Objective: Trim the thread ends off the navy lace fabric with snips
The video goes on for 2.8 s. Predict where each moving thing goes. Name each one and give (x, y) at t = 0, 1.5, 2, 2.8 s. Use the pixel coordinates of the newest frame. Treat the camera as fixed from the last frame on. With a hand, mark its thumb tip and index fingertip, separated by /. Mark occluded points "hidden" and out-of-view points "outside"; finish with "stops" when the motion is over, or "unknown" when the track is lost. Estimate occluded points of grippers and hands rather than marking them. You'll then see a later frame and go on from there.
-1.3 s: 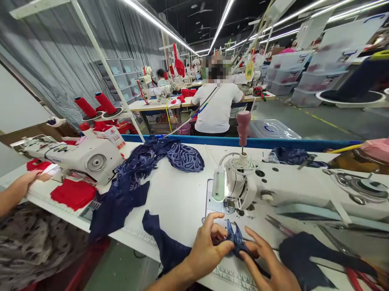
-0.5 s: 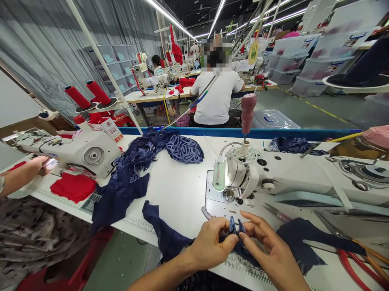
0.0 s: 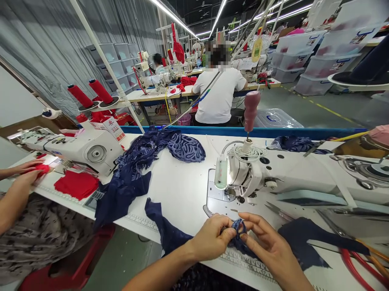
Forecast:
navy lace fabric piece: (237, 234) (222, 231) (225, 234) (220, 235)
left hand: (235, 230)/(231, 237) (220, 219)/(221, 227) (224, 223)/(224, 231) (223, 223)/(218, 233)
right hand: (242, 231)/(239, 215) (228, 224)/(228, 219) (229, 222)/(229, 223) (231, 222)/(233, 226)

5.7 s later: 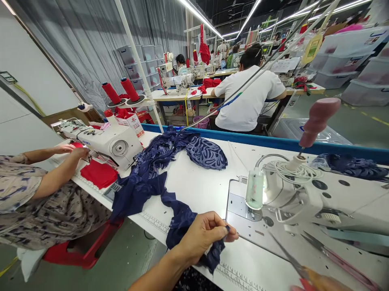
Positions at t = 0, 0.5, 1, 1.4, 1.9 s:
navy lace fabric piece: (194, 233) (195, 229) (209, 234) (222, 246) (222, 263)
left hand: (232, 227)/(226, 230) (228, 214)/(224, 217) (236, 225)/(231, 209) (242, 258)/(240, 275) (196, 220)/(198, 219)

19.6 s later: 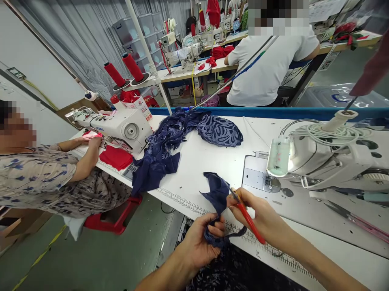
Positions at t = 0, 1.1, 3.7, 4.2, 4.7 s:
navy lace fabric piece: (218, 206) (232, 199) (231, 193) (213, 187) (213, 191)
scissors with red and yellow handles: (242, 209) (243, 200) hidden hidden (215, 247)
left hand: (216, 214)/(221, 217) (237, 202)/(234, 208) (216, 192)/(214, 198) (200, 164)/(207, 165) (217, 139)/(220, 136)
right hand: (231, 205)/(239, 209) (240, 201)/(250, 205) unknown

